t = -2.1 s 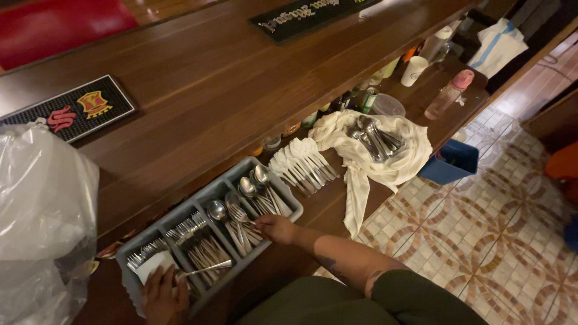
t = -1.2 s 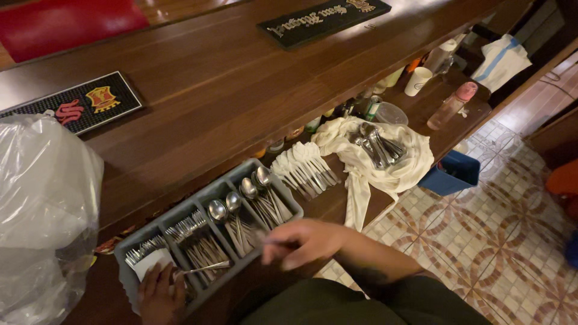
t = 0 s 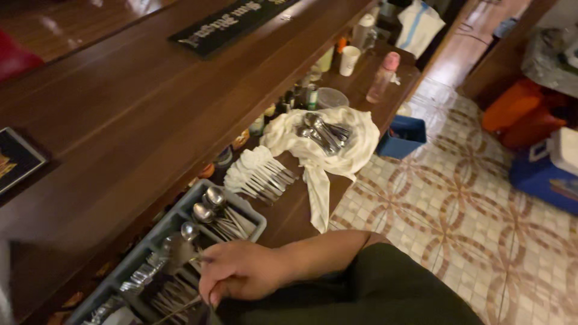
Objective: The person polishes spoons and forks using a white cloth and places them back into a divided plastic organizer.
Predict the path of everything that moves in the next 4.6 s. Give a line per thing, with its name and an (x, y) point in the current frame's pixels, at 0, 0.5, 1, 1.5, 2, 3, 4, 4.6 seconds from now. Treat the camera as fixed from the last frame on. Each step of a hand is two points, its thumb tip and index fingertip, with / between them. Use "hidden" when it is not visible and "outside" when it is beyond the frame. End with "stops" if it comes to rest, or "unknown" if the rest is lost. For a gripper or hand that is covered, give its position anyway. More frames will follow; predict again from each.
metal fork: (197, 259) (190, 300) (154, 290) (156, 284) (156, 289) (161, 290) (158, 293) (163, 267)
white paper napkin: (119, 318) (119, 318) (119, 318) outside outside outside outside outside
metal spoon: (176, 312) (176, 312) (176, 312) (159, 291) (156, 305) (150, 319) outside outside
left hand: (158, 309)/(149, 300) (158, 322)/(154, 312) outside outside outside outside outside outside
right hand: (219, 306)/(219, 306) (221, 322)/(198, 300) (166, 313)/(166, 295) (167, 304)/(167, 290) (167, 311)/(171, 295) (174, 308)/(177, 292) (168, 314)/(174, 294) (164, 287)/(171, 287)

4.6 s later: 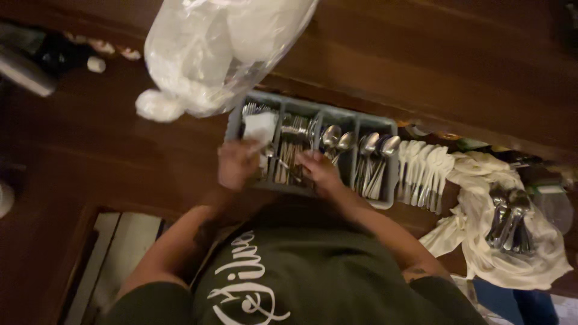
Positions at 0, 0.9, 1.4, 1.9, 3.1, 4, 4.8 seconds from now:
metal fork: (312, 144) (352, 177) (340, 171) (342, 160) (339, 158) (338, 158) (332, 166)
white paper napkin: (256, 135) (323, 180) (314, 179) (314, 175) (314, 179) (307, 173) (255, 150)
left hand: (256, 154)/(260, 148) (303, 166)/(309, 163) (289, 155)/(294, 156) (306, 165)/(311, 177) (305, 174)/(315, 171) (304, 158)/(311, 139) (245, 138)/(238, 114)
right hand: (299, 155)/(297, 158) (339, 178)/(340, 169) (325, 178)/(324, 167) (319, 177)/(322, 164) (322, 178)/(324, 168) (317, 171)/(321, 164) (341, 184)/(326, 172)

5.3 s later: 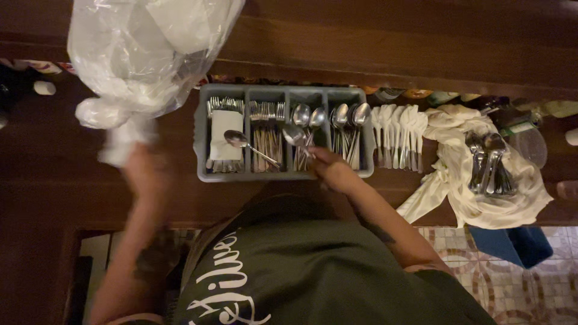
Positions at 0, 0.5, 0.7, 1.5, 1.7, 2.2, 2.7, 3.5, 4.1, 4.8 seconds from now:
metal fork: (305, 149) (304, 153) (291, 157) (280, 158) (278, 155) (294, 162) (292, 165) (294, 167) (289, 166) (293, 173)
white paper napkin: (125, 142) (138, 134) (196, 142) (253, 144) (254, 140) (286, 163) (288, 163) (291, 166) (284, 160) (289, 154)
left hand: (158, 150)/(153, 147) (154, 148)/(153, 149) (198, 138)/(201, 140) (249, 134)/(258, 135) (259, 126)/(262, 122) (296, 140)/(294, 83) (297, 138)/(294, 76) (297, 145)/(296, 82) (291, 139)/(288, 82) (288, 144)/(297, 87)
right hand: (311, 160)/(306, 151) (311, 166)/(307, 154) (304, 170)/(296, 157) (291, 170)/(279, 163) (288, 169)/(281, 157) (299, 144)/(300, 124) (320, 121)/(328, 107) (316, 151)/(314, 134) (307, 164)/(306, 138) (302, 146)/(304, 127)

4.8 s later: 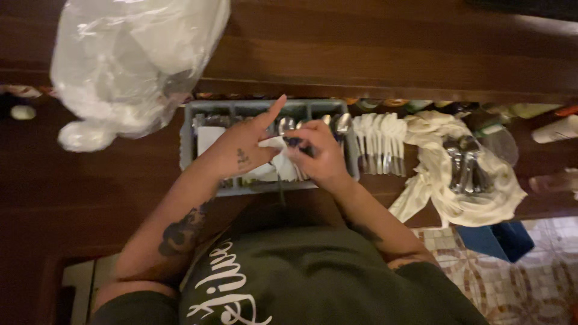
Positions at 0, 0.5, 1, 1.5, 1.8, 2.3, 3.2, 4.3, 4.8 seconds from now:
metal fork: (280, 181) (290, 180) (310, 195) (312, 204) (312, 205) (306, 207) (292, 214) (269, 207) (262, 181)
white paper napkin: (275, 162) (283, 177) (301, 187) (312, 192) (312, 192) (302, 196) (290, 195) (255, 191) (242, 172)
left hand: (274, 153)/(280, 97) (290, 162)/(298, 115) (300, 166)/(309, 167) (313, 190)/(309, 191) (282, 217)/(291, 207) (301, 189)/(303, 183) (291, 169)/(284, 181) (251, 162)/(256, 172) (221, 148)/(232, 150)
right hand: (288, 154)/(289, 136) (295, 158)/(302, 155) (323, 164)/(329, 163) (322, 172)/(331, 169) (319, 174)/(329, 171) (311, 174)/(318, 171) (355, 262)/(332, 219) (348, 239)/(324, 201) (263, 188)/(267, 199)

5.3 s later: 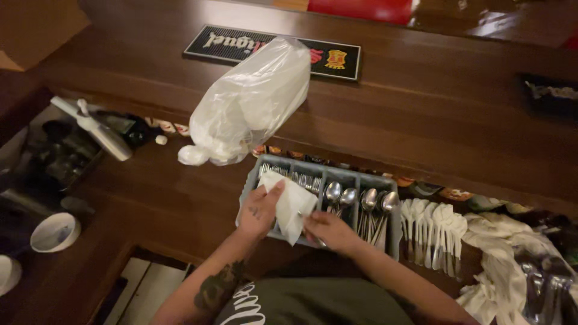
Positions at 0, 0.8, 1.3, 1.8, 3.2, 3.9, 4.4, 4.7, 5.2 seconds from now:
metal fork: (303, 219) (296, 227) hidden hidden (283, 224) (277, 228) (276, 217) (283, 219) (289, 211)
white paper napkin: (290, 206) (288, 217) (272, 208) (238, 216) (259, 217) (247, 216) (246, 204) (261, 198) (265, 194)
left hand: (281, 189)/(286, 197) (287, 196)/(293, 203) (265, 189)/(276, 197) (232, 202)/(238, 206) (255, 211)/(253, 199) (252, 216)/(254, 211) (252, 199)/(258, 196) (269, 202)/(273, 199) (279, 202)/(283, 200)
right hand: (303, 221)/(306, 233) (291, 203)/(298, 205) (283, 217)/(270, 196) (255, 229)/(235, 210) (288, 220)/(293, 231) (283, 223)/(292, 236) (279, 212)/(287, 226) (291, 222)/(294, 240) (302, 234)/(301, 229)

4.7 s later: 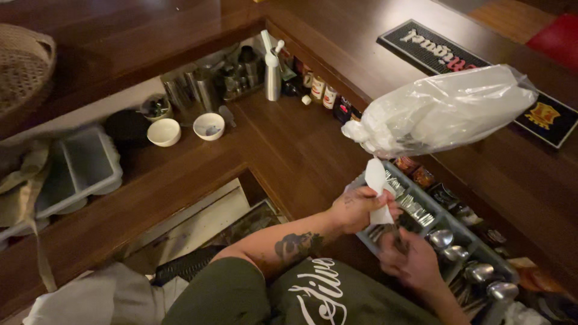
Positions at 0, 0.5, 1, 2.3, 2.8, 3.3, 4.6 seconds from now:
metal fork: (390, 221) (391, 218) (391, 216) (424, 224) (432, 239) (432, 245) hidden
white paper napkin: (377, 190) (379, 189) (381, 187) (417, 194) (424, 204) (423, 207) hidden
left hand: (383, 198)/(388, 198) (387, 204)/(391, 205) (388, 204)/(392, 205) (423, 217)/(425, 221) (435, 231)/(435, 232) (447, 252)/(453, 253) (407, 244)/(413, 228)
right hand: (400, 228)/(393, 245) (391, 246)/(391, 241) (384, 258)/(390, 242) (427, 248)/(423, 260) (444, 257)/(439, 277) (451, 265)/(437, 276) outside

